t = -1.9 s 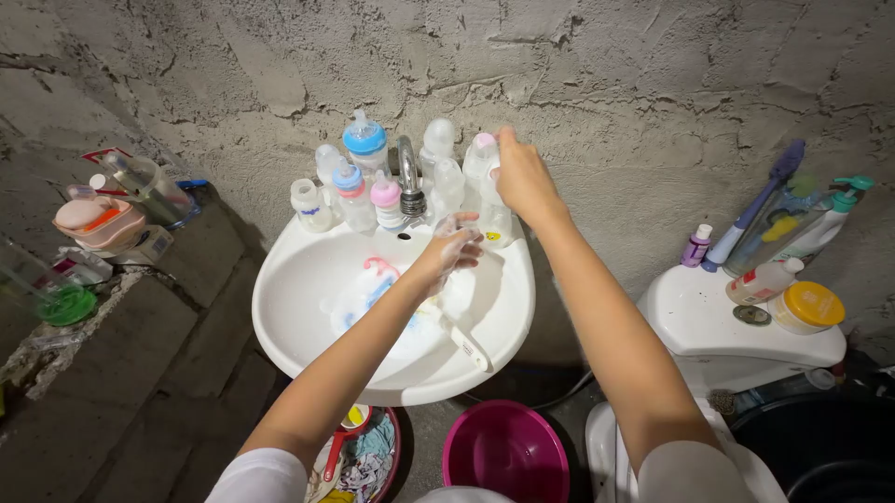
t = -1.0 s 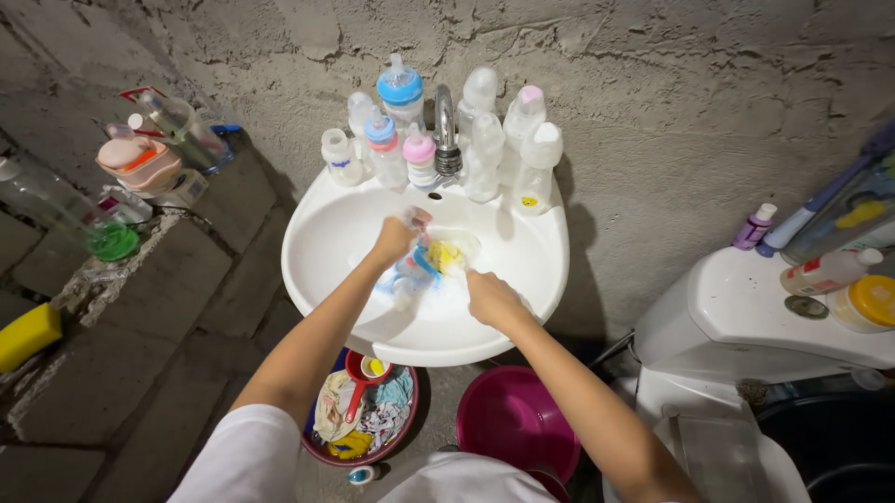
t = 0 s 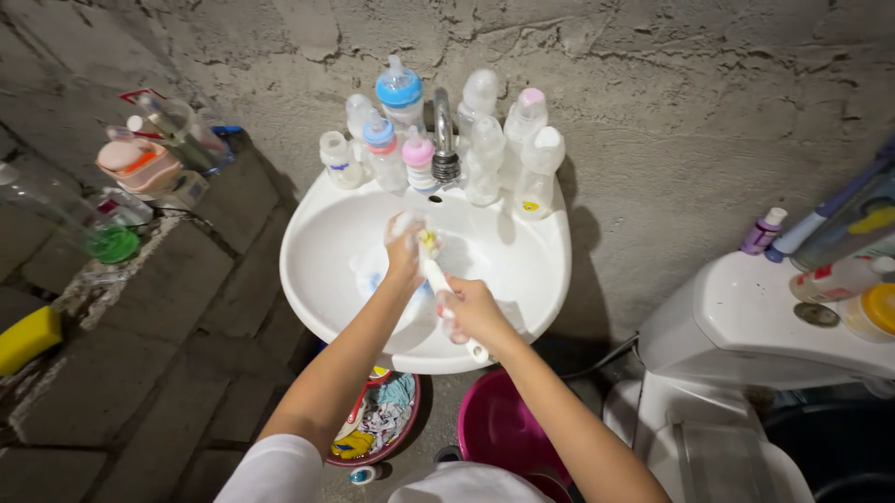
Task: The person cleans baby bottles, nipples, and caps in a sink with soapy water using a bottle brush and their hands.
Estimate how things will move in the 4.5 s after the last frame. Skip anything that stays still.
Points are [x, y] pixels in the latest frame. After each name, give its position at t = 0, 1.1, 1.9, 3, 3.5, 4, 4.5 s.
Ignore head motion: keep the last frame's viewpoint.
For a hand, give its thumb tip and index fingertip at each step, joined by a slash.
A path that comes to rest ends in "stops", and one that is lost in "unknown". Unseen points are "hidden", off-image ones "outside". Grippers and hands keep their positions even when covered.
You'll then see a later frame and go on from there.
white bottle brush with yellow sponge: [445, 289] [422, 290] [446, 284] [469, 303] [469, 303] [469, 303] [473, 284]
clear dome bottle cap: [407, 229] [394, 229] [403, 227] [476, 188] [461, 56] [471, 75] [477, 84]
blue bottle handle ring: [380, 282] [380, 282] [380, 282] [380, 282] [380, 282] [380, 282] [411, 270]
left hand: [420, 222]/[410, 209] [372, 190]/[395, 207] [415, 230]/[419, 226] [467, 227]/[456, 223] [432, 191]/[431, 186] [418, 200]/[422, 196] [410, 294]/[422, 266]
right hand: [449, 302]/[449, 280] [428, 293]/[413, 278] [446, 298]/[452, 277] [456, 218]/[474, 168] [451, 76]/[455, 26] [452, 82]/[455, 49] [482, 302]/[476, 289]

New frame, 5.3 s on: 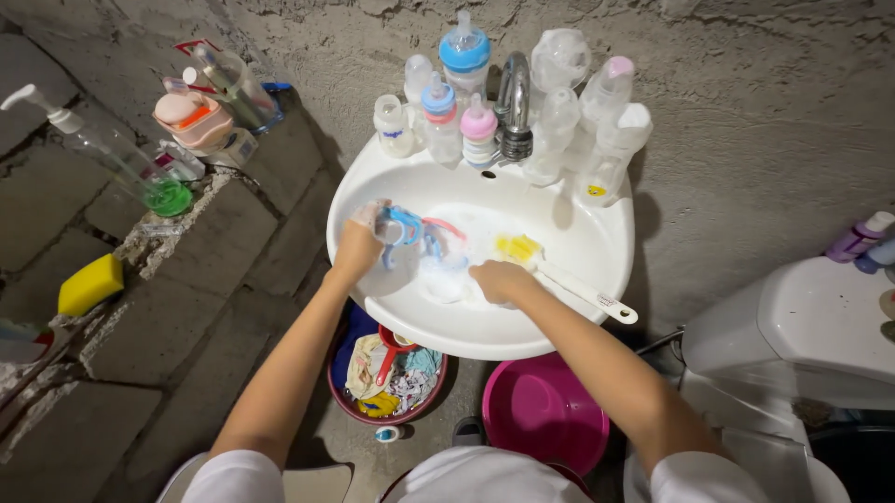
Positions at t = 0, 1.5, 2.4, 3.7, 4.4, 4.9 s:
blue bottle handle ring: [401, 226] [437, 268] stops
clear silicone nipple: hidden [430, 253] [427, 243] [442, 232] stops
thin white cleaning brush: hidden [458, 266] [478, 239] [543, 218] hidden hidden
left hand: [379, 229]/[388, 202] [441, 249]/[439, 246] [440, 244]/[438, 233] [450, 236]/[449, 225] [446, 228]/[447, 212] [456, 235]/[454, 220]
right hand: [493, 283]/[481, 278] [474, 265]/[476, 256] [485, 241]/[472, 232] [467, 237]/[457, 231] [473, 231]/[465, 224] [471, 232]/[463, 221]

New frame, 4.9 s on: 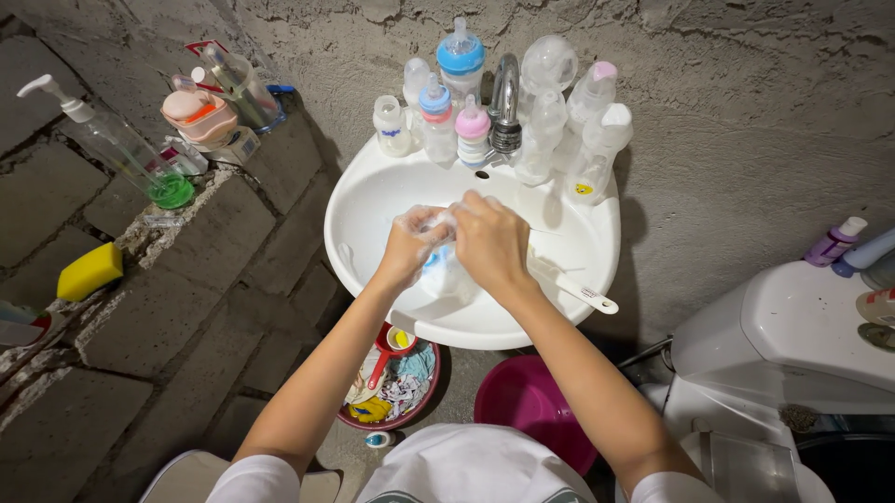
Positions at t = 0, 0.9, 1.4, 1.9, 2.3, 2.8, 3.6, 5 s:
clear silicone nipple: [442, 221] [443, 221] [442, 218] [445, 208] [445, 207] [451, 214] [448, 209] [458, 210]
thin white cleaning brush: hidden [547, 243] [546, 215] [549, 219] [546, 215] [542, 231] [543, 226] [484, 216]
left hand: [451, 227]/[449, 215] [447, 227]/[450, 197] [447, 225]/[447, 191] [453, 213]/[449, 188] [449, 211]/[447, 188] [456, 219]/[460, 199] [453, 218]/[453, 188] [471, 221]/[461, 189]
right hand: [464, 220]/[457, 210] [467, 229]/[455, 219] [469, 223]/[461, 214] [471, 217]/[464, 205] [475, 211]/[466, 201] [474, 212]/[467, 206] [468, 220]/[469, 224] [485, 218]/[478, 211]

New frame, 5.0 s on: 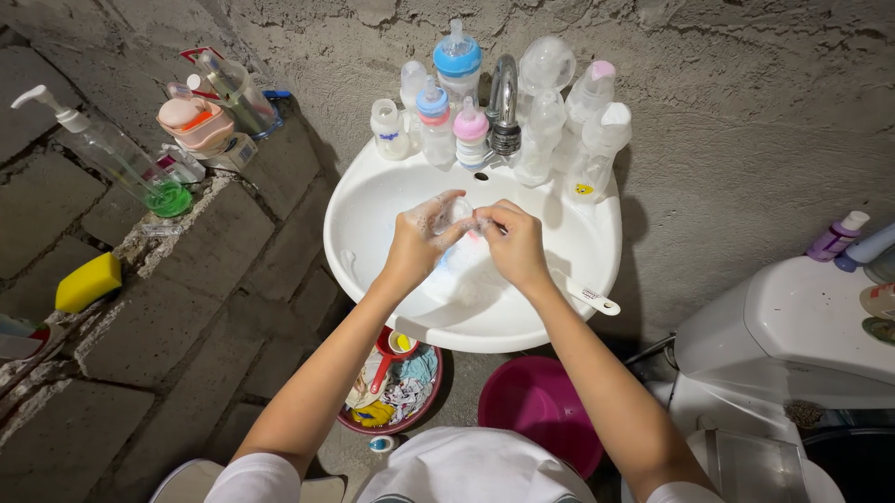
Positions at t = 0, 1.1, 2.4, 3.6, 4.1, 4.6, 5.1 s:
thin white cleaning brush: [484, 221] [554, 294] [488, 232] [480, 231] [474, 228] hidden hidden
left hand: [471, 227]/[460, 195] [476, 253]/[485, 252] [457, 237]/[468, 218] [452, 237]/[454, 210] [444, 216]/[442, 197] [445, 210]/[443, 192] [451, 210]/[449, 190]
right hand: [485, 222]/[478, 216] [517, 271]/[515, 274] [491, 243]/[478, 237] [486, 233]/[465, 219] [479, 239]/[456, 220] [483, 231]/[461, 201] [481, 224]/[462, 195]

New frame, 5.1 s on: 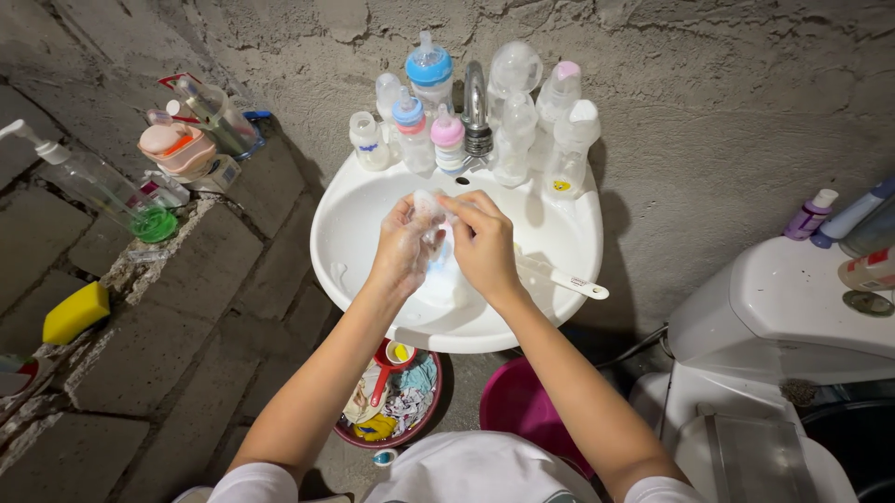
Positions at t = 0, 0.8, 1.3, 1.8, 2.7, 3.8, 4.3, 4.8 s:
clear silicone nipple: [428, 207] [440, 220] [434, 209] [447, 215] [432, 210] [442, 216] [434, 225] [436, 227]
thin white cleaning brush: hidden hidden hidden hidden [531, 253] [472, 224] [471, 210] [462, 213]
left hand: [433, 211]/[429, 193] [439, 227]/[439, 212] [431, 215]/[430, 201] [446, 223]/[442, 210] [440, 209]/[438, 200] [447, 235]/[443, 209] [427, 231]/[429, 219] [434, 233]/[430, 226]
right hand: [461, 221]/[440, 195] [474, 216]/[455, 205] [467, 219]/[442, 197] [472, 212]/[453, 202] [456, 229]/[450, 216] [470, 217]/[466, 215] [466, 227]/[460, 207] [483, 217]/[467, 214]

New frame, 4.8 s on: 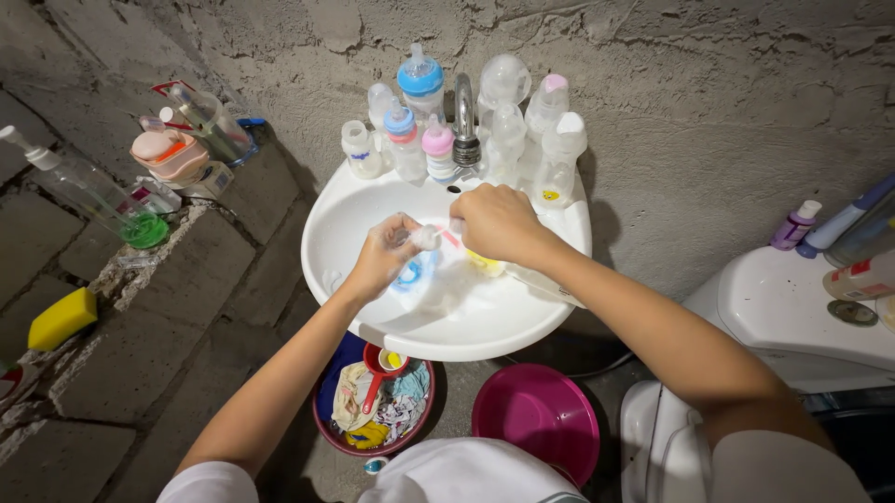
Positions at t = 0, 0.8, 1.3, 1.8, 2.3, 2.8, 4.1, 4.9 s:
clear silicone nipple: [427, 238] [434, 227] [429, 237] [442, 247] [450, 244] [439, 246] [433, 244] [431, 244]
thin white cleaning brush: [452, 225] [454, 219] [464, 228] [467, 242] [471, 241] [473, 249] [466, 244] [498, 239]
left hand: [425, 244]/[421, 237] [424, 237]/[431, 233] [418, 247]/[421, 245] [430, 257]/[442, 251] [459, 254]/[459, 238] [454, 259]/[458, 236] [432, 247]/[438, 232] [430, 249]/[434, 236]
right hand: [473, 229]/[457, 226] [462, 223]/[463, 222] [489, 226]/[486, 223] [469, 247]/[466, 248] [469, 237]/[460, 232] [493, 256]/[491, 252] [469, 245]/[455, 238] [465, 234]/[458, 230]

